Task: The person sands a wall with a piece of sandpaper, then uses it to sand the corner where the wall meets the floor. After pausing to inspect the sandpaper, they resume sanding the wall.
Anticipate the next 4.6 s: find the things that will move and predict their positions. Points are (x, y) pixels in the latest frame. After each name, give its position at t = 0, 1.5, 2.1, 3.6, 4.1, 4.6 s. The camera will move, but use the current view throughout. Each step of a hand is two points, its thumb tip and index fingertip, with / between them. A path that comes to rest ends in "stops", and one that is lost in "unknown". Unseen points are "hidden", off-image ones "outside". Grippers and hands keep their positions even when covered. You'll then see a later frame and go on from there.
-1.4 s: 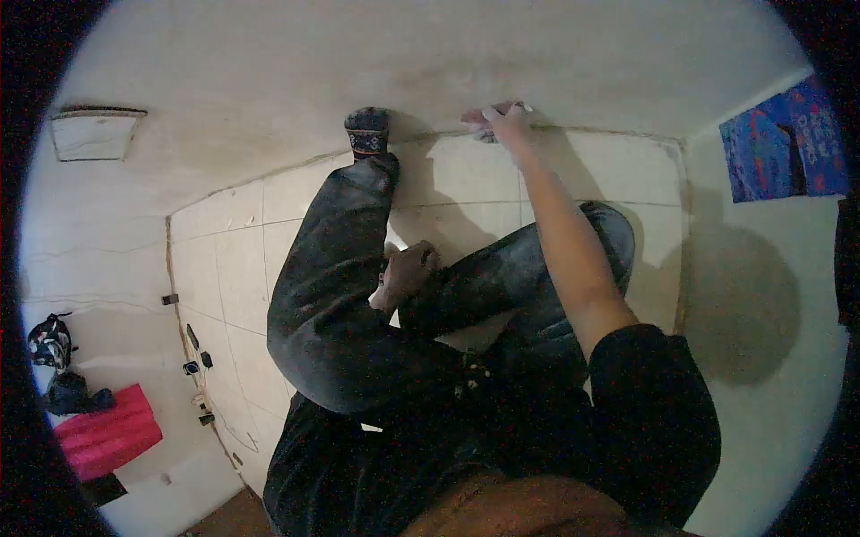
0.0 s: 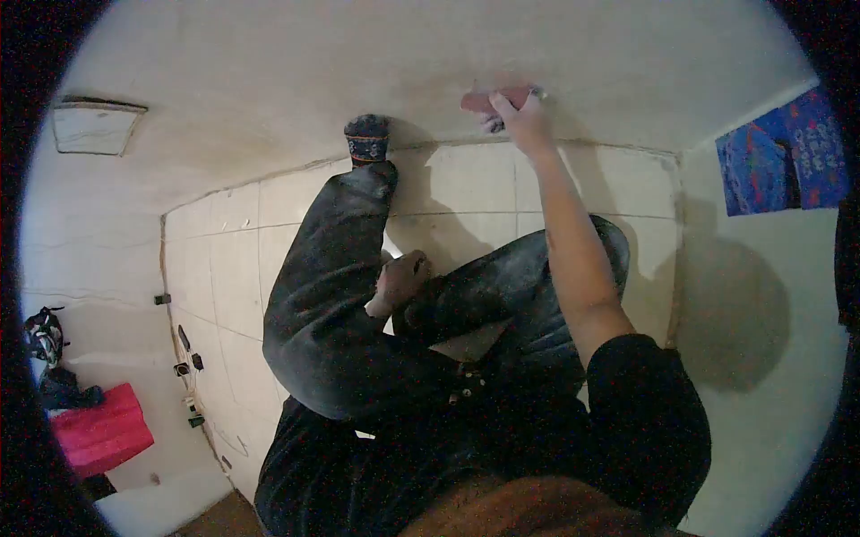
right hand: (488, 96)/(487, 96) (497, 94)/(491, 98) (504, 95)/(496, 99) (505, 91)/(510, 86) (504, 99)/(510, 98) (501, 91)/(503, 92)

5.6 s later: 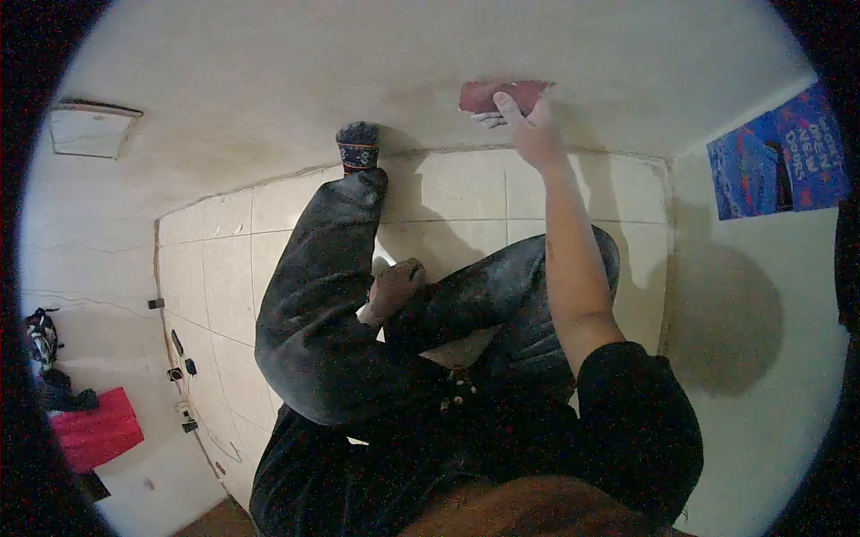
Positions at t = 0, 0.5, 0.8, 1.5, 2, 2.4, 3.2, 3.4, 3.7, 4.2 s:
reddish-brown sandpaper: (504, 95) (502, 110) (502, 104) (504, 106) (504, 93) (502, 96) (500, 116) (506, 91) (503, 93) (504, 111)
right hand: (497, 95)/(494, 98) (496, 103)/(503, 105) (497, 98)/(496, 99) (504, 99)/(509, 94) (494, 93)/(491, 92) (495, 99)/(498, 100) (496, 110)/(504, 109) (497, 94)/(492, 97) (496, 95)/(493, 94) (502, 106)/(506, 111)

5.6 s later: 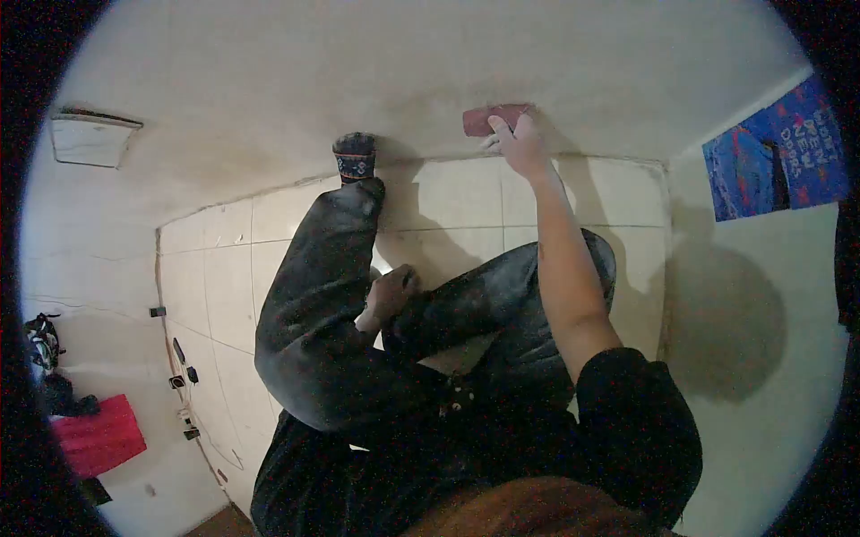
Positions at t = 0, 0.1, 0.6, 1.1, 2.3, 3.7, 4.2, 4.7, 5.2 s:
reddish-brown sandpaper: (497, 119) (498, 109) (498, 114) (494, 105) (498, 120) (499, 102) (506, 117) (506, 105) (502, 122)
right hand: (491, 113)/(503, 109) (492, 109)/(499, 110) (491, 112)/(496, 113) (487, 107)/(486, 105) (493, 114)/(502, 113) (496, 108)/(505, 108) (503, 112)/(509, 111) (503, 100)/(504, 102) (498, 115)/(502, 114)

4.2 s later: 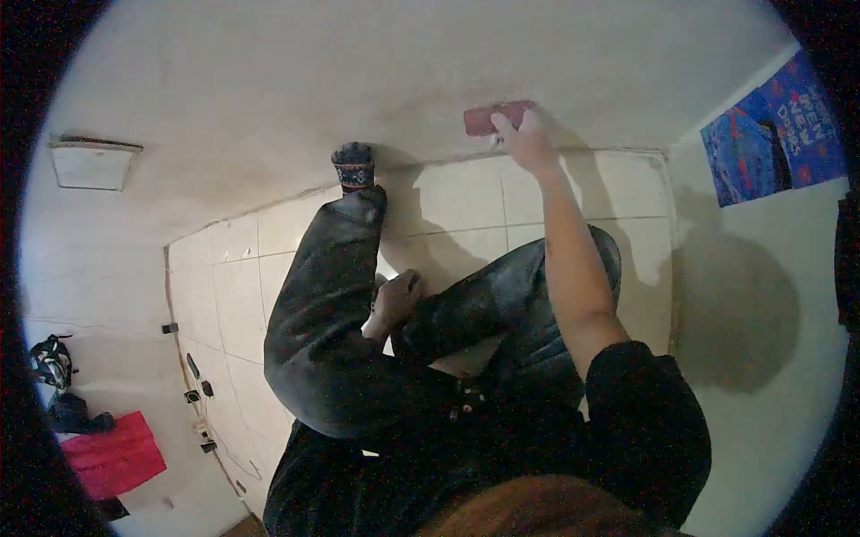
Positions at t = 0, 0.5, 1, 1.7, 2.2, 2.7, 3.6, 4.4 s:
reddish-brown sandpaper: (499, 117) (498, 105) (495, 123) (495, 119) (499, 100) (499, 116) (499, 95) (496, 119)
right hand: (495, 112)/(502, 111) (494, 100)/(496, 102) (491, 116)/(496, 114) (490, 109)/(499, 110) (488, 101)/(489, 99) (495, 103)/(497, 101) (488, 96)/(486, 101) (491, 111)/(493, 113)

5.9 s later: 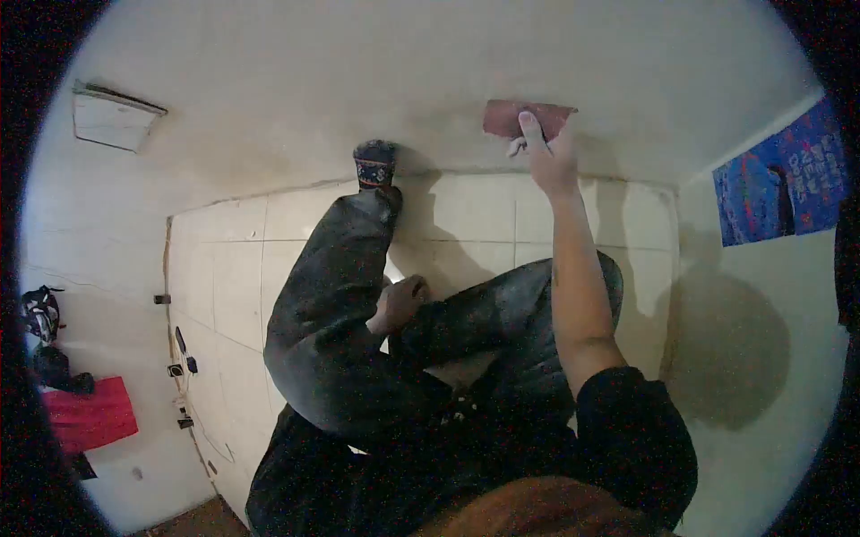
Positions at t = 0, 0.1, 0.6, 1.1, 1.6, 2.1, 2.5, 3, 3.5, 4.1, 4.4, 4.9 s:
reddish-brown sandpaper: (527, 119) (522, 137) (517, 125) (517, 141) (514, 128) (518, 134) (519, 139) (522, 121) (519, 139) (521, 132) (520, 126) (520, 124)

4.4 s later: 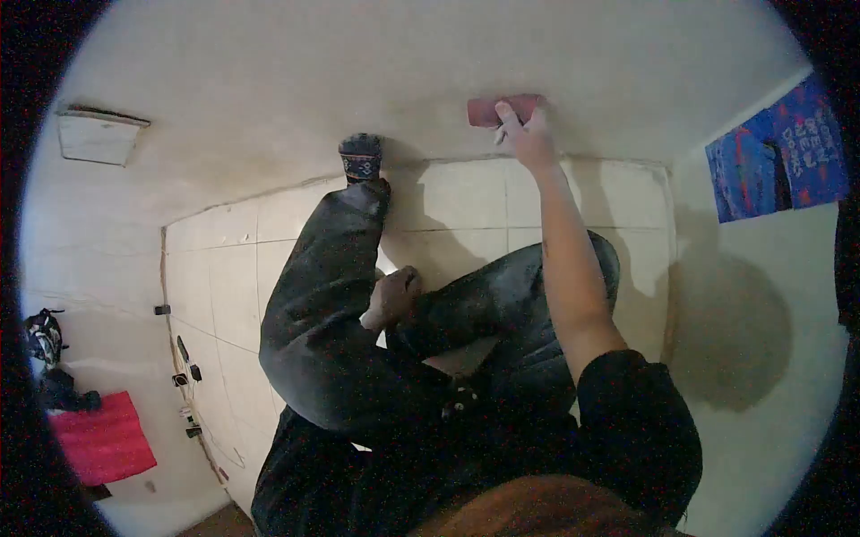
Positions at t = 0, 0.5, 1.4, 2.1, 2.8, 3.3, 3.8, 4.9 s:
reddish-brown sandpaper: (504, 110) (502, 107) (499, 120) (490, 124) (483, 128) (506, 95) (503, 114) (510, 96)
right hand: (499, 112)/(500, 116) (499, 102)/(498, 104) (499, 109)/(500, 115) (479, 119)/(481, 119) (474, 122)/(476, 122) (494, 98)/(494, 109) (498, 104)/(496, 111) (501, 102)/(498, 104)

